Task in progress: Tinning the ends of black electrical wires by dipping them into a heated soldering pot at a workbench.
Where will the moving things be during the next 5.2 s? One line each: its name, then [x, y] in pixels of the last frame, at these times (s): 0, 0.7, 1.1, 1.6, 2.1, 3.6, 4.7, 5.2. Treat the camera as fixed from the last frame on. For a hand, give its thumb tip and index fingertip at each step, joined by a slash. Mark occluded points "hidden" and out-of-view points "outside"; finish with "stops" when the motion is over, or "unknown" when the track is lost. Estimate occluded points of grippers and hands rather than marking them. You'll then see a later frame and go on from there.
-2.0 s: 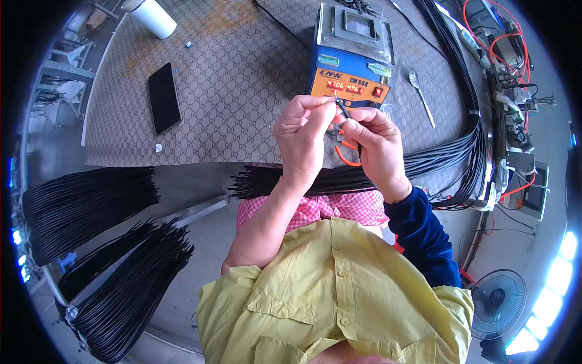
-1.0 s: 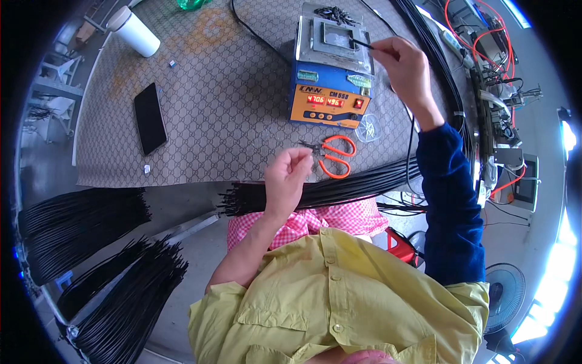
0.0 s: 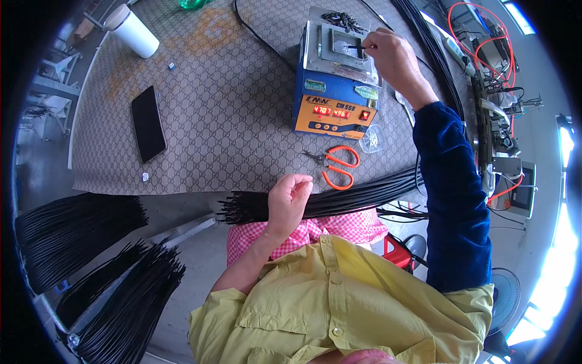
black electrical cable: [362, 47] [414, 137] [409, 180] [408, 195] [414, 209] [394, 230] hidden hidden
black electrical cable: hidden hidden hidden hidden hidden hidden [351, 250] [342, 238]
left hand: [308, 184]/[306, 179] [308, 187]/[308, 182] [321, 199]/[321, 192] [325, 207]/[326, 197] [325, 209]/[329, 199] [354, 209]/[352, 204] [304, 241]/[305, 235] [321, 245]/[319, 241]
right hand: [369, 46]/[368, 44] [391, 80]/[386, 76] [408, 141]/[404, 136] [412, 164]/[411, 159] [425, 182]/[420, 177] [393, 217]/[393, 214] [373, 259]/[375, 253] [359, 242]/[360, 238]

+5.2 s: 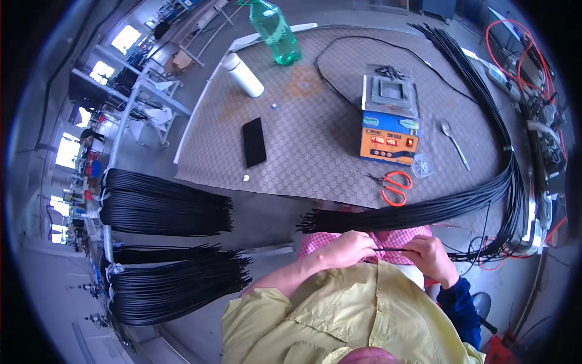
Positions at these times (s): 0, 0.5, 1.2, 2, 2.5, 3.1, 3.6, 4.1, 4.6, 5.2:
black electrical cable: [393, 249] [397, 235] [403, 222] [396, 229] [398, 226] [397, 226] [397, 223] stops
left hand: [374, 253]/[373, 250] [393, 235]/[389, 241] [396, 219]/[400, 216] [386, 216]/[394, 212] [387, 220]/[391, 216] [386, 216]/[390, 214] [380, 207]/[388, 215] [381, 210]/[389, 213] [380, 208]/[388, 213] [382, 205]/[391, 211]
right hand: [408, 254]/[409, 251] [402, 238]/[404, 235] [404, 224]/[404, 227] [402, 228]/[396, 231] [401, 232]/[402, 231] [399, 227]/[399, 228] [398, 228]/[400, 227] [399, 226]/[400, 226] [398, 225]/[399, 225] [406, 221]/[398, 225]

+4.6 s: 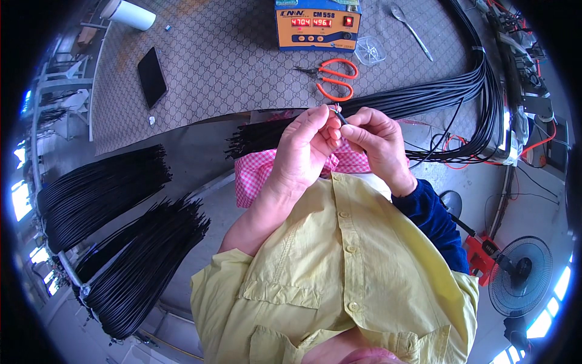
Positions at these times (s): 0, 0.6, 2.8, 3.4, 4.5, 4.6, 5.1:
black electrical cable: [345, 122] [350, 121] [388, 58] [388, 58] outside outside outside
left hand: [318, 107]/[330, 112] [319, 103]/[334, 109] [307, 109]/[315, 108] [307, 111]/[314, 112] stops
right hand: [349, 128]/[349, 127] [359, 121]/[348, 128] [394, 55]/[397, 56] [397, 61]/[396, 58] outside outside outside

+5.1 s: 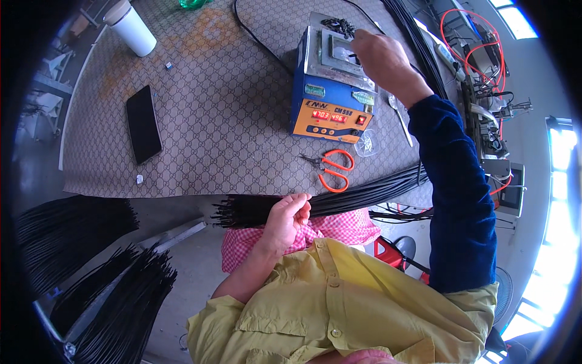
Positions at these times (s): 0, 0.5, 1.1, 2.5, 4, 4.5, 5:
black electrical cable: [354, 56] [356, 54] [351, 55] [357, 52] [381, 189] [382, 205] [388, 211]
left hand: [302, 196]/[309, 198] [302, 195]/[309, 197] [302, 195]/[308, 197] [301, 195]/[309, 197] [331, 151]/[344, 154] [343, 145]/[359, 155] [358, 146]/[371, 159]
right hand: [364, 52]/[360, 49] [366, 50]/[365, 49] [361, 51]/[360, 49] [365, 50]/[365, 50] [374, 139]/[364, 143] [369, 156]/[360, 153] [379, 158]/[369, 159]

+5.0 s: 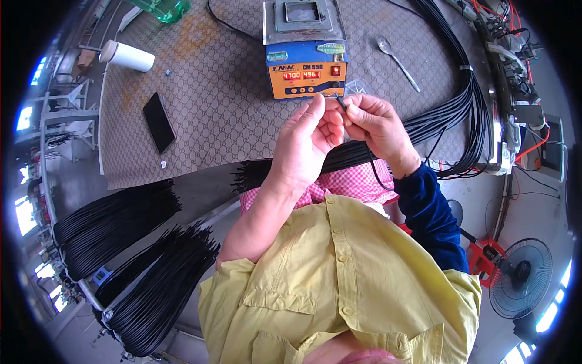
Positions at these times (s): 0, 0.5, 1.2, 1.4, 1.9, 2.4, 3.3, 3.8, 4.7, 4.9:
black electrical cable: [371, 159] [376, 162] [373, 165] [374, 167] [372, 167] [372, 166] [361, 167] [331, 125] [317, 170] [318, 170]
orange-handled scissors: [332, 126] [332, 126] [332, 126] [332, 126] [332, 126] [332, 126] [332, 126] [332, 126] [342, 131] [344, 144]
left hand: [314, 95]/[336, 105] [321, 94]/[339, 110] [320, 97]/[336, 109] [322, 98]/[334, 111] [322, 108]/[332, 106] [322, 109]/[327, 108] [318, 107]/[323, 106] [318, 116]/[321, 112] [291, 131]/[299, 124] [291, 130]/[299, 122]
right hand: [352, 104]/[343, 106] [357, 109]/[346, 113] [355, 117]/[350, 117] [355, 118]/[350, 119] [353, 117]/[349, 114] [348, 121]/[349, 117] [343, 119]/[343, 119] [335, 125]/[334, 121] [329, 128]/[324, 116] [331, 140]/[325, 144]

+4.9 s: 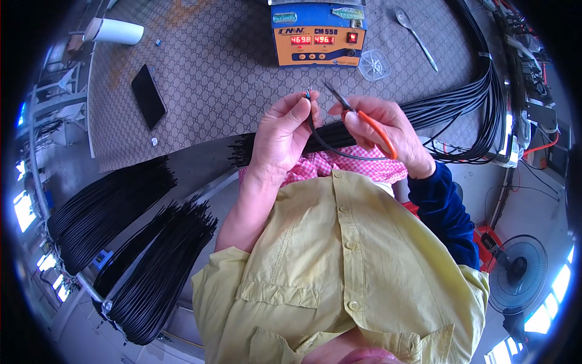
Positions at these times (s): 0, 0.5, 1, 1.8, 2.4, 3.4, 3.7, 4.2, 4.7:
black electrical cable: [329, 147] [328, 147] [327, 147] [328, 151] [330, 149] [365, 142] [370, 157] [384, 164] [411, 178]
orange-handled scissors: [362, 120] [359, 127] [359, 127] [353, 125] [335, 101] [347, 97] stops
left hand: [300, 101]/[310, 92] [306, 104]/[315, 94] [307, 107]/[313, 95] [305, 105]/[314, 95] [303, 106]/[312, 98] [311, 89]/[326, 96] [309, 85]/[326, 95] [330, 85]/[348, 99] [351, 106]/[362, 112]
right hand: [348, 114]/[338, 118] [342, 123]/[343, 135] [343, 122]/[344, 137] [339, 122]/[338, 125] [336, 110]/[334, 96] [348, 113]/[344, 118] [353, 110]/[348, 120] [372, 114]/[360, 121] [396, 155]/[395, 163]

